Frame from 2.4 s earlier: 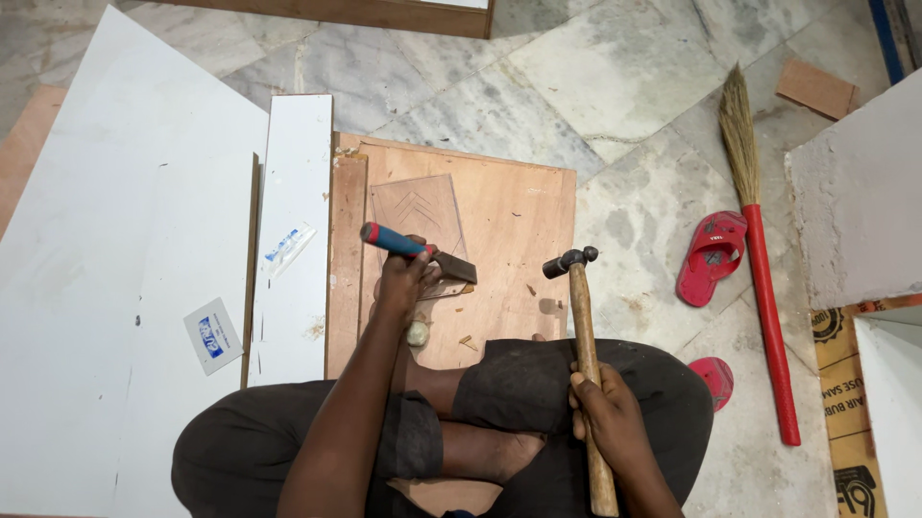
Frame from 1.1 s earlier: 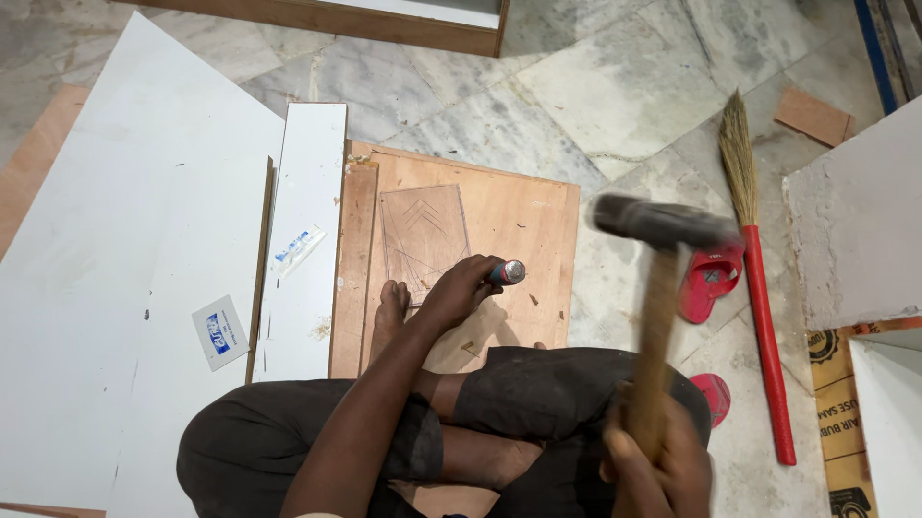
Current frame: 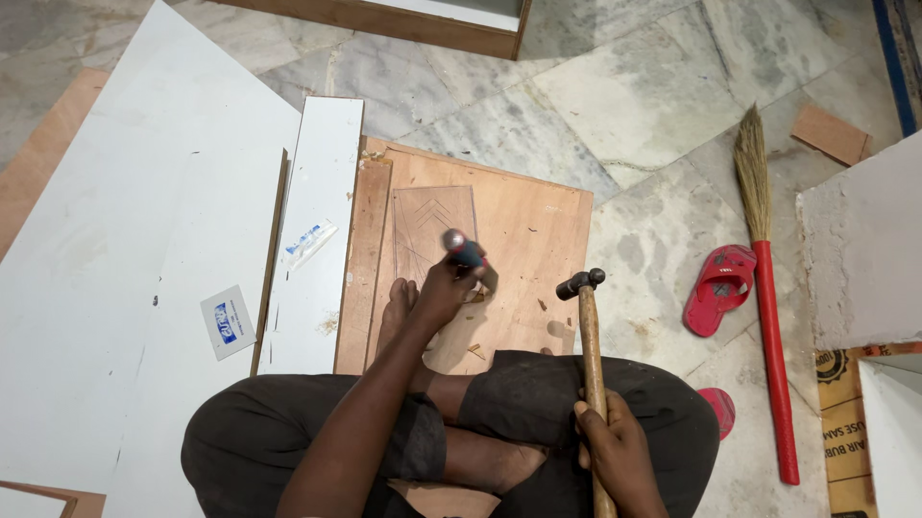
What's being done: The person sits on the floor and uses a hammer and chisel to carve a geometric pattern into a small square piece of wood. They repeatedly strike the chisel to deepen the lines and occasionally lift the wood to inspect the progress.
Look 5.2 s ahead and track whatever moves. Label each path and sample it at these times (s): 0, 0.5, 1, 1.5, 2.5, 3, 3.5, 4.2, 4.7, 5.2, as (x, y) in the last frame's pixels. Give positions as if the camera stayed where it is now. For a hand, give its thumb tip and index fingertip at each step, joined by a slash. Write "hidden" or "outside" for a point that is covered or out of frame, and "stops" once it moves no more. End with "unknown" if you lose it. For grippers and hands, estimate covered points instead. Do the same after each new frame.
ball-peen hammer with wooden handle: (592, 374) (593, 377) (614, 365) (593, 379) (541, 429) (511, 417) (465, 408) stops
chisel with blue and red handle: (468, 259) (501, 277) (505, 288) (493, 282) (483, 280) (491, 257) (489, 284) (533, 318) (541, 323) (550, 325)
small wood piece with geometric pattern: (432, 242) (432, 242) (432, 242) (432, 242) (432, 242) (432, 242) (432, 242) (435, 260) (446, 273) (437, 273)
left hand: (483, 270)/(481, 256) (505, 289)/(506, 271) (507, 296)/(511, 279) (498, 291)/(500, 264) (497, 297)/(481, 282) (505, 263)/(497, 248) (491, 291)/(507, 279) (429, 266)/(415, 222) (422, 260)/(403, 225) (416, 313)/(411, 281)
right hand: (578, 402)/(578, 396) (577, 401)/(578, 388) (595, 426)/(595, 407) (584, 432)/(586, 413) (525, 448)/(531, 440) (507, 422)/(506, 420) (517, 386)/(532, 358) (541, 351)/(554, 328) (547, 345)/(562, 327) (557, 341)/(574, 326)

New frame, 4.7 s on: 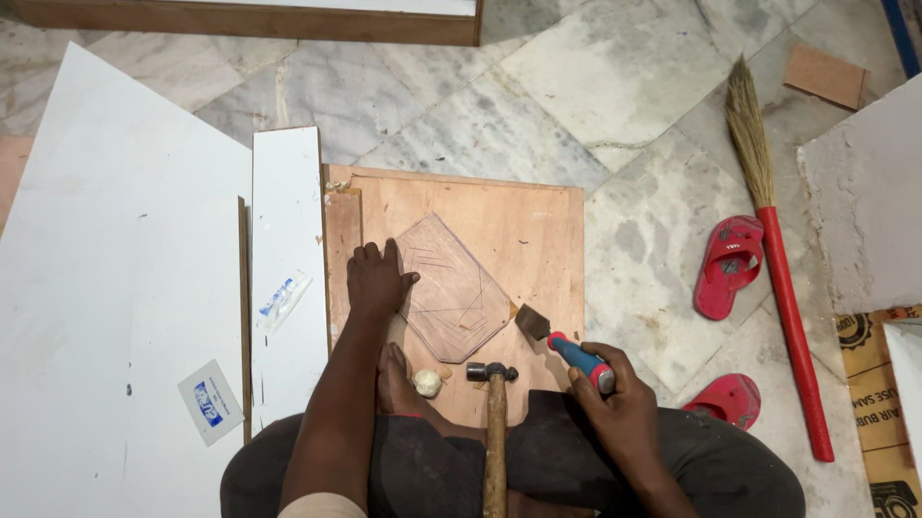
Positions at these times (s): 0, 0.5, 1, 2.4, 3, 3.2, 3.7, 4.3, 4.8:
ball-peen hammer with wooden handle: (496, 436) (496, 436) (496, 436) (526, 442) (660, 418) (805, 417) (663, 392) (642, 395) (654, 395)
chisel with blue and red handle: (563, 347) (572, 345) (574, 342) (547, 290) (557, 283) (557, 282) (535, 270) (544, 275) (551, 281)
left hand: (415, 278)/(387, 243) (419, 338)/(408, 303) (435, 337)/(436, 324) (565, 302)/(564, 278) (567, 298)/(567, 274) (567, 297)/(565, 273) (550, 282)/(544, 261) (560, 291)/(557, 269) (563, 300)/(563, 274)
right hand: (574, 372)/(586, 347) (583, 364)/(598, 341) (582, 362)/(594, 337) (515, 504)/(522, 446) (620, 471)/(686, 404) (682, 494)/(736, 451) (632, 431)/(638, 404) (617, 432)/(623, 408) (630, 429)/(627, 411)

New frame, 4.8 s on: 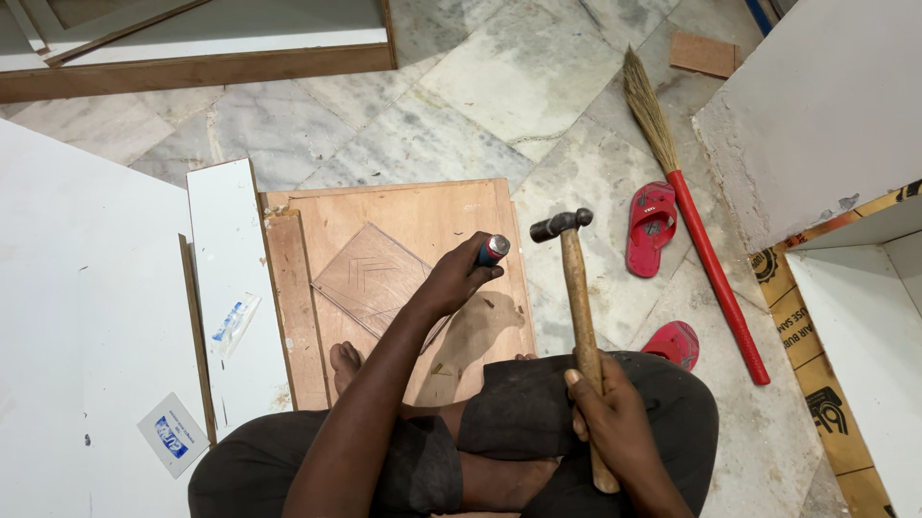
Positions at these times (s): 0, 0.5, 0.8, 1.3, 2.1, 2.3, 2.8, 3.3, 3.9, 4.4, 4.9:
ball-peen hammer with wooden handle: (583, 338) (691, 355) (592, 344) (569, 350) (566, 353) (565, 352) (567, 352) (741, 354) (569, 371) (548, 373) (541, 372)
chisel with blue and red handle: (486, 258) (487, 262) (454, 256) (424, 260) (475, 267) (473, 258) (479, 263) (482, 261) (442, 254) (460, 245) (476, 247)
left hand: (499, 272)/(496, 250) (504, 276)/(500, 257) (472, 260)/(467, 242) (429, 261)/(422, 246) (479, 280)/(486, 257) (480, 273)/(482, 251) (486, 278)/(488, 252) (497, 276)/(489, 254) (455, 249)/(442, 235) (474, 251)/(461, 238) (487, 260)/(480, 240)
right hand: (568, 373)/(566, 360) (603, 382)/(612, 377) (571, 381)/(570, 367) (554, 379)/(556, 368) (554, 374)/(552, 376) (553, 372)/(551, 374) (556, 367)/(550, 365) (627, 412)/(652, 376) (554, 413)/(556, 395) (536, 421)/(541, 396) (533, 424)/(540, 397)

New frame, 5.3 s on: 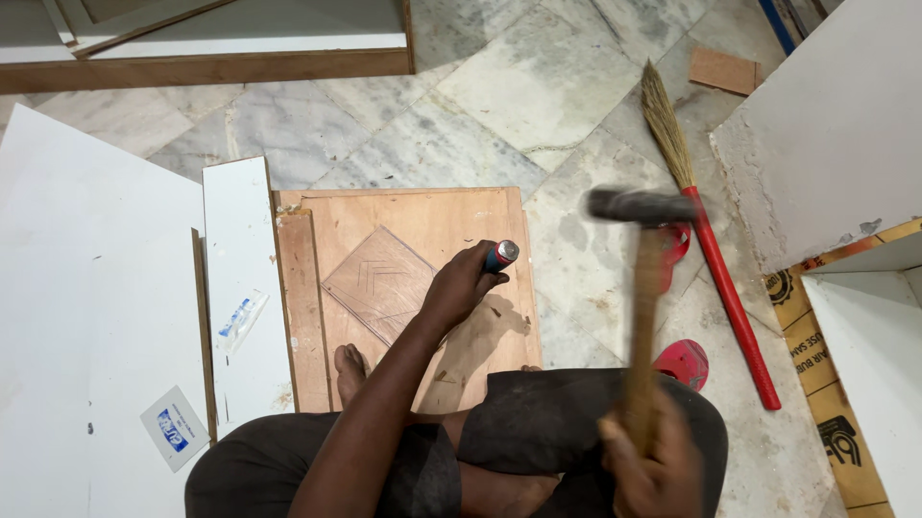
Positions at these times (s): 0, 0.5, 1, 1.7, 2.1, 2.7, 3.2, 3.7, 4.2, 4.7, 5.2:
ball-peen hammer with wooden handle: (643, 338) (578, 358) (565, 365) (563, 367) (561, 367) (776, 392) (584, 367) (573, 364) (581, 356) (685, 397) (585, 375)
chisel with blue and red handle: (491, 262) (484, 257) (413, 258) (484, 255) (487, 257) (493, 262) (448, 253) (444, 260) (495, 275) (505, 279) (436, 254)
left hand: (503, 278)/(499, 255) (495, 269)/(487, 250) (417, 248)/(406, 240) (488, 271)/(492, 247) (496, 273)/(494, 249) (503, 279)/(498, 254) (459, 257)/(447, 240) (455, 259)/(443, 244) (504, 292)/(505, 269) (511, 295)/(509, 274) (445, 252)/(434, 234)
right hand: (612, 427)/(637, 386) (563, 406)/(578, 381) (553, 408)/(559, 383) (550, 407)/(554, 386) (550, 406)/(555, 382) (624, 413)/(628, 413) (565, 396)/(567, 386) (558, 392)/(559, 388) (563, 395)/(566, 377) (601, 429)/(628, 414) (565, 413)/(571, 398)

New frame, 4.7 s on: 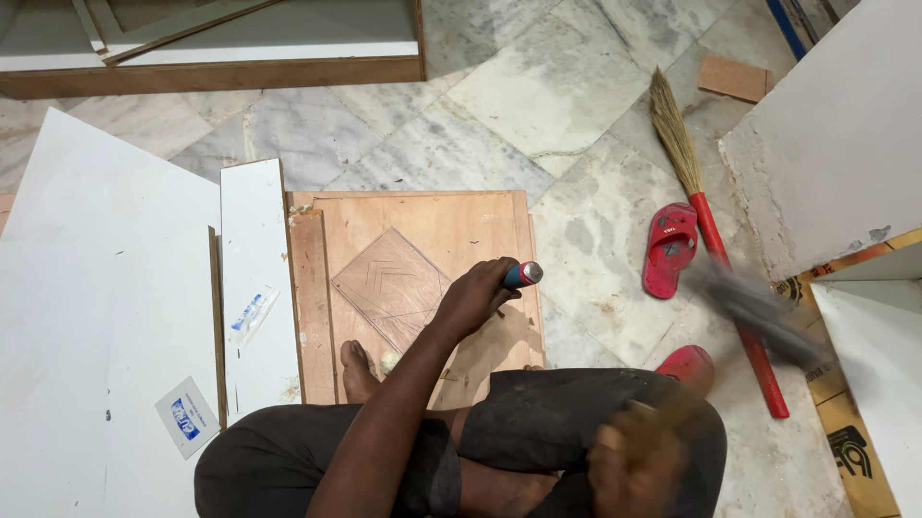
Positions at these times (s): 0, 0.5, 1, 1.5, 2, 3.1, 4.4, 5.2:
ball-peen hammer with wooden handle: (684, 391) (589, 373) (579, 377) (625, 359) (602, 369) (582, 379) (587, 382) (702, 370)
chisel with blue and red handle: (510, 278) (444, 254) (478, 260) (511, 283) (511, 284) (495, 273) (438, 259) (499, 297)
left hand: (516, 294)/(514, 273) (453, 252)/(442, 235) (489, 272)/(486, 249) (515, 298)/(517, 278) (514, 298)/(515, 278) (499, 288)/(502, 269) (449, 255)/(442, 241) (504, 312)/(508, 288)
right hand: (601, 422)/(628, 409) (568, 410)/(575, 396) (563, 414)/(565, 394) (602, 437)/(620, 395) (582, 417)/(596, 390) (568, 418)/(572, 392) (567, 421)/(581, 398) (644, 454)/(661, 415)

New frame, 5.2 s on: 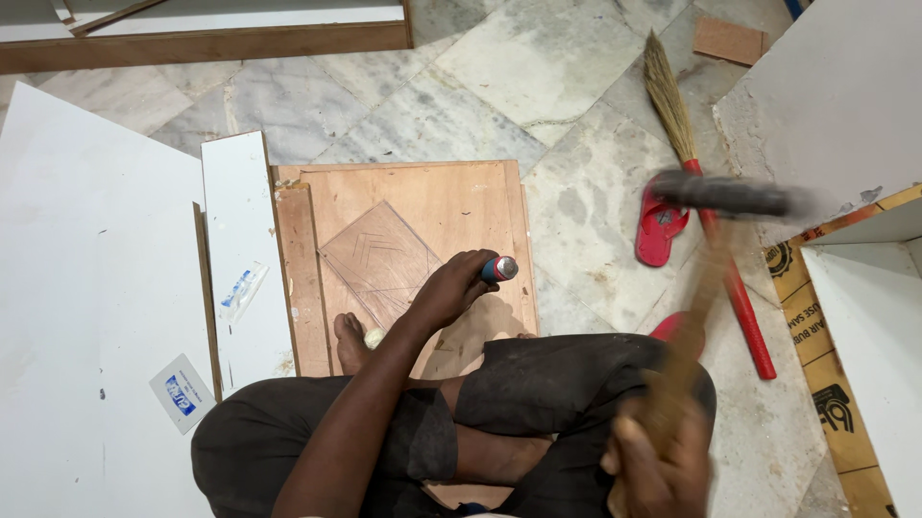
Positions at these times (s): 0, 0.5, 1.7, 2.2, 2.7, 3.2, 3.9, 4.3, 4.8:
ball-peen hammer with wooden handle: (687, 338) (572, 362) (577, 371) (576, 372) (653, 378) (570, 364) (559, 366) (560, 368) (550, 371)
chisel with blue and red handle: (488, 272) (486, 265) (474, 264) (475, 271) (478, 275) (463, 269) (419, 257) (468, 265) (406, 257)
left hand: (494, 287)/(497, 262) (486, 283)/(491, 259) (471, 277)/(483, 250) (476, 285)/(486, 261) (480, 290)/(487, 266) (463, 281)/(471, 255) (428, 256)/(421, 241) (465, 277)/(472, 249) (403, 256)/(396, 244)
right hand: (629, 421)/(647, 383) (557, 423)/(566, 392) (559, 417)/(563, 392) (558, 420)/(564, 390) (582, 427)/(609, 395) (554, 407)/(557, 390) (546, 409)/(549, 394) (546, 407)/(552, 389) (540, 414)/(543, 395)

